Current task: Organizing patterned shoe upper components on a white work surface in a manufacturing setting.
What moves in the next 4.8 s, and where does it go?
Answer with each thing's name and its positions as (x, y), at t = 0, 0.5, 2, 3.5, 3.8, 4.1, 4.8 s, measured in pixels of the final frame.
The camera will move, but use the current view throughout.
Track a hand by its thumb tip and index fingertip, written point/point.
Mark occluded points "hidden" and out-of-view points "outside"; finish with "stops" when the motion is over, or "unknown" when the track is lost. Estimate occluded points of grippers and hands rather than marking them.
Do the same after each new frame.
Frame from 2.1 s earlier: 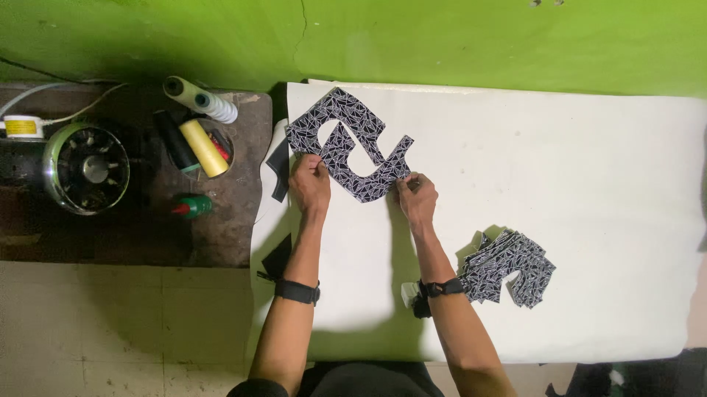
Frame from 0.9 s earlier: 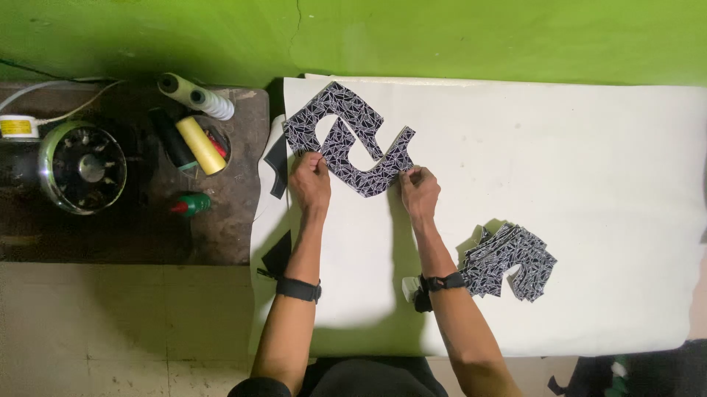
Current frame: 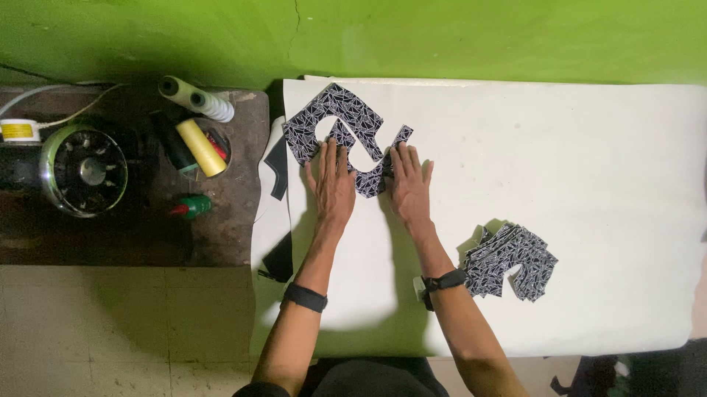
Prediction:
black patterned U-shaped shoe upper: (368, 183) (382, 116) stops
black patterned U-shaped shoe upper: (514, 246) (514, 246) (514, 246) (514, 246) (514, 246) (514, 246) (563, 168)
left hand: (355, 176)/(342, 150) (364, 177)/(340, 142) (382, 227)/(368, 198) (470, 272)/(462, 252) (508, 226)/(500, 208) (524, 211)/(512, 185) (520, 200)/(521, 189)
right hand: (387, 178)/(397, 148) (379, 186)/(400, 132) (394, 220)/(398, 188) (533, 272)/(538, 248) (567, 226)/(576, 206) (567, 205)/(582, 181) (571, 212)/(597, 184)

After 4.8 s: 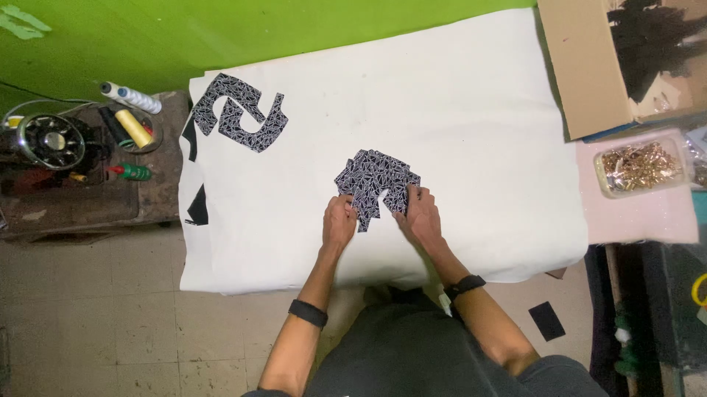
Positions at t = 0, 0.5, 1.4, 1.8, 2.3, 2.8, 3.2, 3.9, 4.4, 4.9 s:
black patterned U-shaped shoe upper: (379, 176) (382, 200) (388, 222) (376, 220) (383, 232) (389, 232) (378, 218) (284, 189) (257, 124) (247, 66)
left hand: (352, 210)/(351, 200) (349, 218)/(350, 210) (372, 231)/(366, 220) (359, 236)/(352, 224) (377, 250)/(359, 226) (369, 247)/(363, 238) (331, 250)/(307, 242) (260, 208)/(261, 201) (236, 151)/(231, 140) (226, 99)/(224, 92)
right hand: (396, 214)/(411, 186) (399, 212)/(410, 177) (407, 216)/(403, 200) (402, 219)/(412, 205) (407, 224)/(409, 209) (421, 233)/(415, 219) (391, 232)/(391, 219) (310, 220)/(312, 212) (291, 144)/(296, 140) (285, 76)/(291, 72)

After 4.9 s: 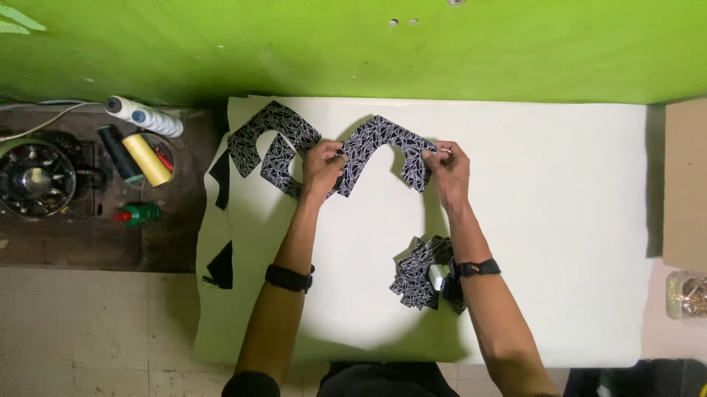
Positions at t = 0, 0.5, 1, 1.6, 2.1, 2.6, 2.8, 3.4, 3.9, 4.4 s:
left hand: (345, 158)/(341, 146) (341, 156)/(344, 147) (342, 161)/(344, 152) (342, 164)/(342, 159) (344, 165)/(333, 155) (344, 166)/(333, 155) (341, 165)/(327, 151) (346, 168)/(341, 164) (354, 176)/(365, 159) (355, 179)/(372, 150)

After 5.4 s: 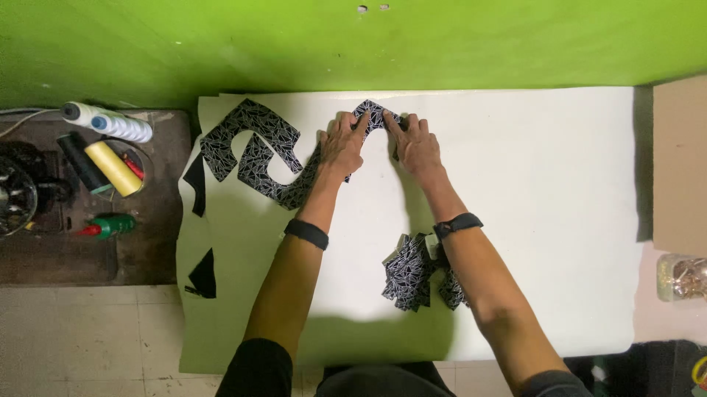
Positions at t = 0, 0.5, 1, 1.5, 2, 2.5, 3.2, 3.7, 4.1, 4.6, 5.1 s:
black patterned U-shaped shoe upper: (413, 255) (413, 255) (413, 255) (413, 255) (413, 255) (463, 255) (503, 323) (484, 310) (462, 300) (429, 275) (432, 271)
left hand: (352, 157)/(366, 114) (347, 190)/(348, 171) (346, 218)/(340, 182) (381, 281)/(382, 265) (436, 298)/(434, 282) (448, 305)/(435, 277) (534, 372)/(527, 344) (483, 355)/(473, 341) (447, 329)/(430, 304) (381, 261)/(378, 249) (384, 258)/(381, 247)
right hand: (400, 138)/(387, 115) (414, 189)/(413, 157) (412, 190)/(414, 156) (465, 277)/(460, 251) (503, 310)/(505, 292) (508, 301)/(521, 283) (547, 377)/(540, 349) (558, 329)/(553, 317) (511, 296)/(511, 301) (474, 275)/(476, 281) (475, 264)/(481, 274)

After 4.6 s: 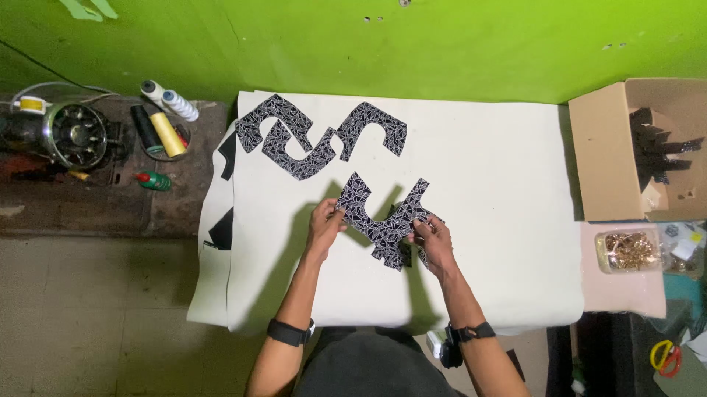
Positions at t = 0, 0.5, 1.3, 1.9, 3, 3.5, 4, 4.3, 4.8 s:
black patterned U-shaped shoe upper: (384, 233) (385, 227) (388, 220) (387, 213) stops
left hand: (342, 209)/(341, 203) (344, 203)/(341, 197) (342, 201)/(340, 195) (346, 194)/(343, 189) (344, 190)/(344, 180) (344, 193)/(342, 183) stops
right hand: (415, 221)/(417, 226) (416, 214)/(421, 221) (424, 210)/(421, 209) (429, 199)/(429, 199) (420, 198)/(420, 197) stops

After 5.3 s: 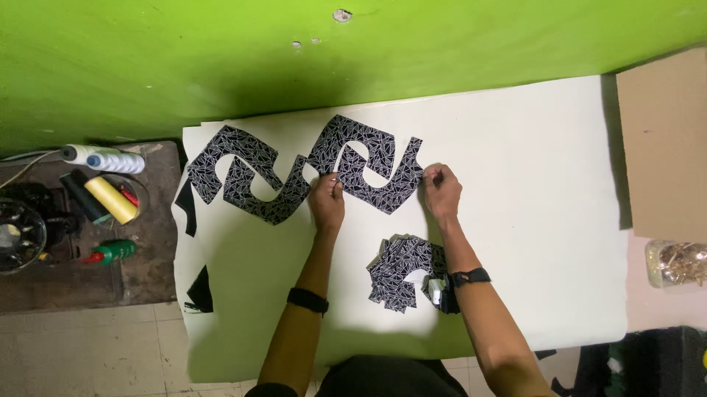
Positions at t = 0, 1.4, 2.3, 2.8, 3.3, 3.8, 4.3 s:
left hand: (339, 185)/(336, 175) (353, 190)/(340, 182) (374, 196)/(351, 170) (375, 195)/(355, 168) (380, 196)/(352, 168) (388, 198)/(355, 165) (371, 199)/(358, 169)
right hand: (426, 172)/(427, 172) (421, 173)/(423, 173) (421, 167)/(421, 168) (423, 163)/(426, 152) (399, 190)/(407, 143) (403, 186)/(407, 169) (388, 213)/(398, 181)

